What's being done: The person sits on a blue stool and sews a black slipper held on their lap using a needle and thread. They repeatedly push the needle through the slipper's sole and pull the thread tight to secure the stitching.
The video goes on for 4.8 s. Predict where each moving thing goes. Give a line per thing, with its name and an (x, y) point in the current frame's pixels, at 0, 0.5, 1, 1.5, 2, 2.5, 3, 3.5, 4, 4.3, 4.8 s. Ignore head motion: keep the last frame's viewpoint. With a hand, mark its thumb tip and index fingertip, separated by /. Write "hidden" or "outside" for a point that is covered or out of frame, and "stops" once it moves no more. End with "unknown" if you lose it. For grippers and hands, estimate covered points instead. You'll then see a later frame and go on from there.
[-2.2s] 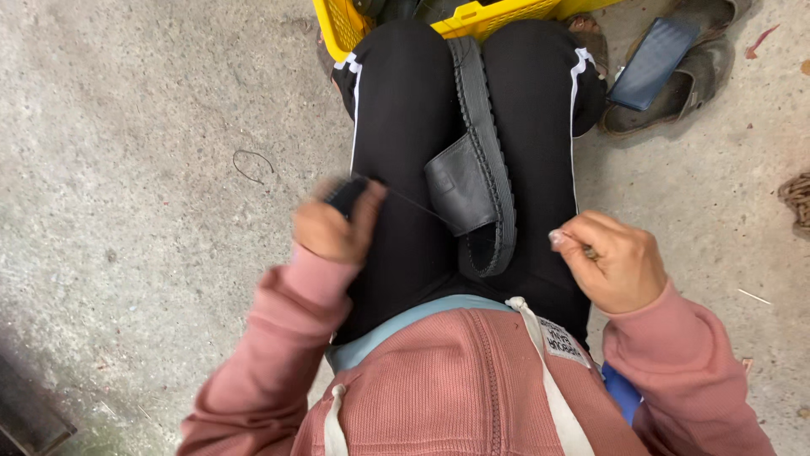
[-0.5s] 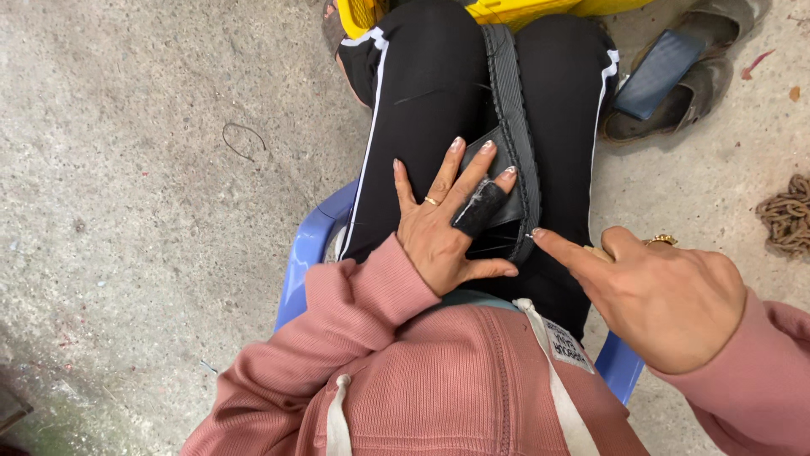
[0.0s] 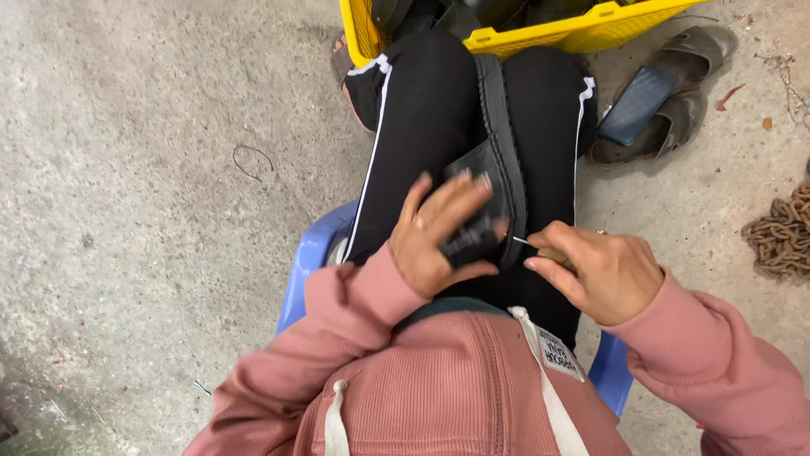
wooden-handled sewing awl: (554, 255) (546, 244) (539, 244) (537, 243) (543, 241) (540, 241) (589, 244) (573, 271) (557, 300) (761, 222) (590, 269)
black sewing thread: (445, 233) (412, 224) (433, 230) (489, 241) (492, 241) (489, 240) (473, 239) (459, 239) (434, 195) (557, 223) (419, 199)
left hand: (498, 271)/(483, 194) (272, 178)/(260, 161) (441, 293)/(445, 275) (468, 247)/(469, 212) (473, 248)/(484, 242) (479, 242)/(490, 187) (492, 267)/(509, 216) (408, 188)/(424, 157) (531, 273)/(542, 247) (438, 253)/(405, 240) (349, 116)/(352, 149)
right hand: (532, 263)/(542, 245) (535, 250)/(524, 210) (535, 252)/(519, 211) (533, 250)/(518, 211) (532, 244)/(519, 210) (540, 243)/(517, 215) (591, 259)/(533, 215) (618, 312)/(585, 296) (532, 258)/(508, 248) (715, 212)/(738, 177) (605, 224)/(601, 271)

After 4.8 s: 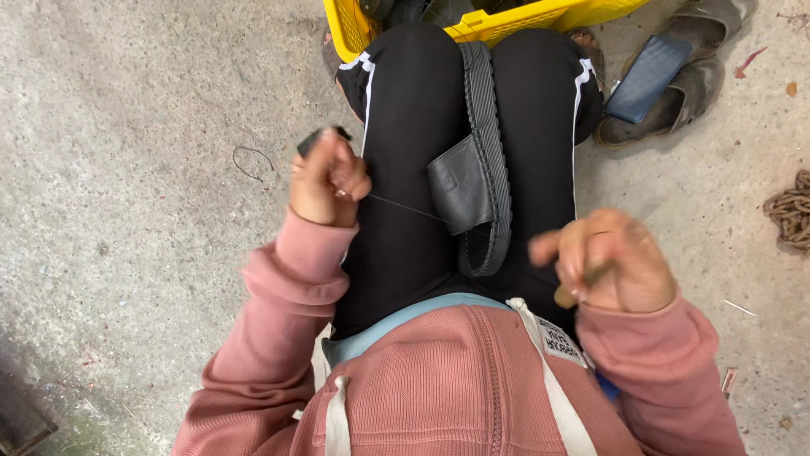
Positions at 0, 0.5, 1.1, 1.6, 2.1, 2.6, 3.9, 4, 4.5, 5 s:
black slide slipper: (482, 162) (482, 162) (491, 161) (493, 155) (492, 162) (492, 162) (494, 179) (495, 176) (483, 162) (455, 182)
wooden-handled sewing awl: (586, 279) (606, 229) (572, 253) (566, 246) (543, 240) (535, 234) (792, 284) (615, 261) (616, 246) (634, 261)
black sewing thread: (411, 209) (362, 191) (362, 191) (362, 191) (362, 191) (393, 225) (615, 232) (551, 246) (546, 240) (525, 264)
left hand: (335, 130)/(340, 163) (483, 266)/(449, 266) (503, 275)/(484, 187) (505, 269)/(496, 189) (476, 308)/(476, 287) (482, 253)/(474, 227) (509, 269)/(494, 195) (515, 263)/(502, 190) (518, 266)/(517, 203) (476, 284)/(483, 266)
right hand: (599, 232)/(597, 280) (580, 242)/(585, 210) (559, 272)/(530, 233) (555, 270)/(527, 230) (529, 250)/(548, 245) (532, 234)/(513, 215) (721, 215)/(717, 206) (594, 243)/(594, 223) (597, 199)/(618, 241) (642, 211)/(630, 247)

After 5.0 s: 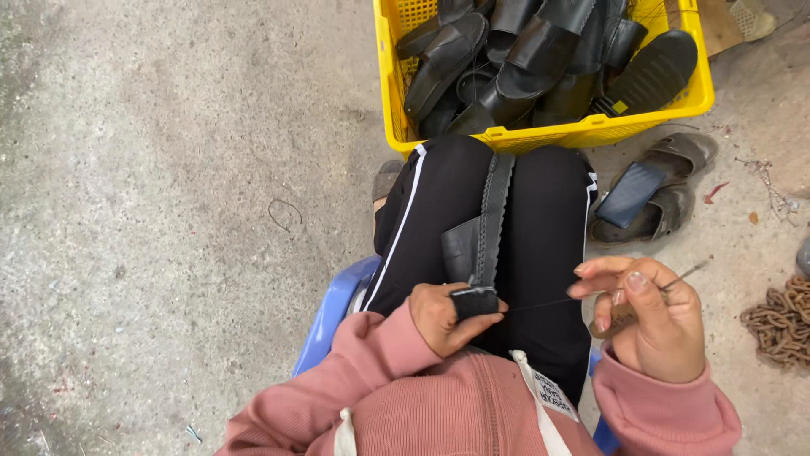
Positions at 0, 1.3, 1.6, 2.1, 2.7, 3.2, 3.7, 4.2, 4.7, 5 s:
wooden-handled sewing awl: (625, 312) (541, 283) (528, 294) (499, 293) (515, 293) (501, 288) (526, 298) (511, 296) (520, 302) (508, 292)
black sewing thread: (539, 304) (424, 272) hidden hidden hidden (420, 262) (420, 271) stops
left hand: (495, 319)/(502, 306) (373, 236)/(357, 209) (487, 316)/(458, 244) (456, 300)/(434, 272) (477, 306)/(458, 302) (480, 308)/(467, 285) (485, 314)/(447, 317) (471, 301)/(442, 308) (481, 312)/(442, 317) (479, 316)/(461, 313)
right hand: (630, 272)/(622, 301) (527, 279)/(515, 267) (511, 294)/(506, 257) (486, 297)/(464, 272) (509, 297)/(481, 257) (488, 284)/(474, 256) (516, 298)/(496, 267) (497, 304)/(485, 274) (513, 299)/(491, 265) (502, 289)/(482, 259)

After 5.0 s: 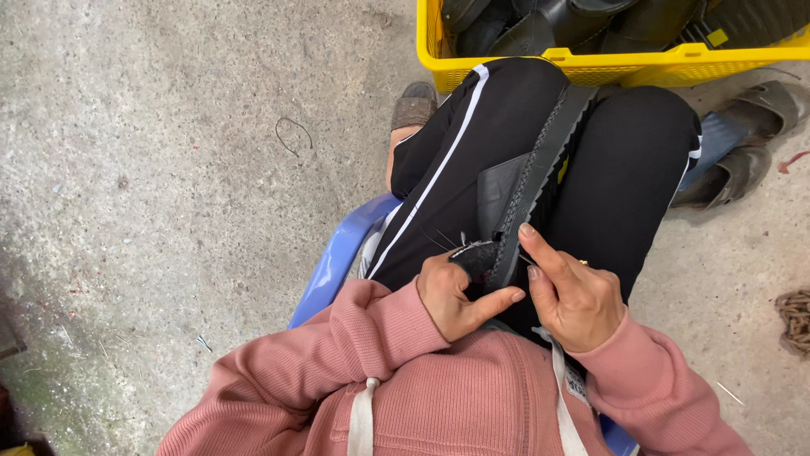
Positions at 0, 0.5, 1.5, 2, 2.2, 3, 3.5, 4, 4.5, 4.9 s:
wooden-handled sewing awl: (544, 272) (540, 273) (555, 286) (608, 312) outside (565, 292) (553, 279) (553, 276) (545, 278) (608, 314)
black sewing thread: (443, 239) (438, 240) (512, 257) (552, 266) (573, 269) (604, 254) (604, 254) (486, 257) (488, 251) (529, 273)
left hand: (505, 295)/(483, 288) (505, 290)/(495, 263) (509, 283)/(498, 203) (515, 277)/(506, 201) (505, 270)/(498, 205) (503, 291)/(500, 208) (518, 288)/(516, 246) (477, 270)/(472, 236) (480, 257)/(489, 224) (519, 286)/(504, 193)
right hand: (536, 266)/(518, 230) (527, 269)/(524, 231) (548, 280)/(519, 245) (610, 284)/(594, 250) (656, 410)/(725, 435) (551, 290)/(530, 257) (527, 271)/(517, 251) (532, 277)/(543, 239) (525, 274)/(525, 244) (591, 312)/(571, 265)

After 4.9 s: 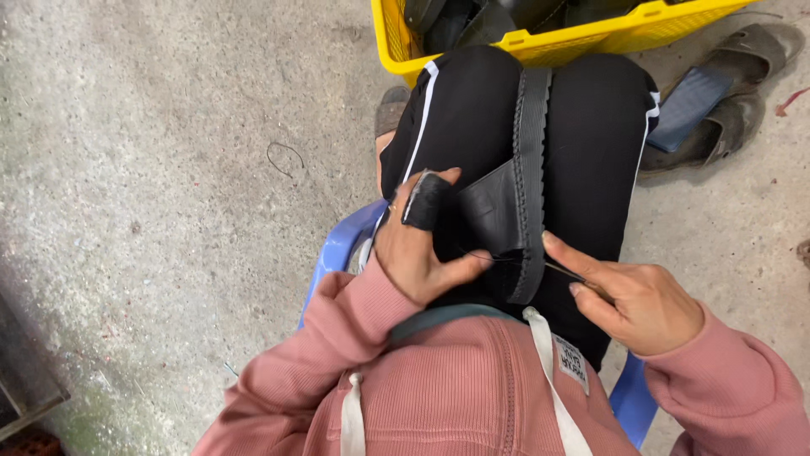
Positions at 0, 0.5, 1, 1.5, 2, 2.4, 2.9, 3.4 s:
black slide slipper: (519, 187) (503, 175) (501, 175) (501, 175) (516, 187) (534, 197) (591, 219) (548, 202)
wooden-handled sewing awl: (592, 286) (605, 287) (664, 334) (607, 310) (561, 290) (616, 276) (707, 252) (647, 224)
black sewing thread: (504, 257) (516, 257) (595, 262) (561, 266) (529, 269) (541, 256) (558, 238) (576, 218)
left hand: (491, 271)/(462, 184) (497, 284)/(485, 185) (506, 283)/(489, 182) (512, 283)/(484, 179) (521, 302)/(506, 197) (537, 258)/(528, 184) (590, 308)/(559, 312) (529, 241)/(541, 201)
right hand: (577, 287)/(547, 243) (600, 291)/(562, 246) (721, 291)/(718, 235) (778, 305)/(745, 236) (537, 280)/(534, 284) unknown

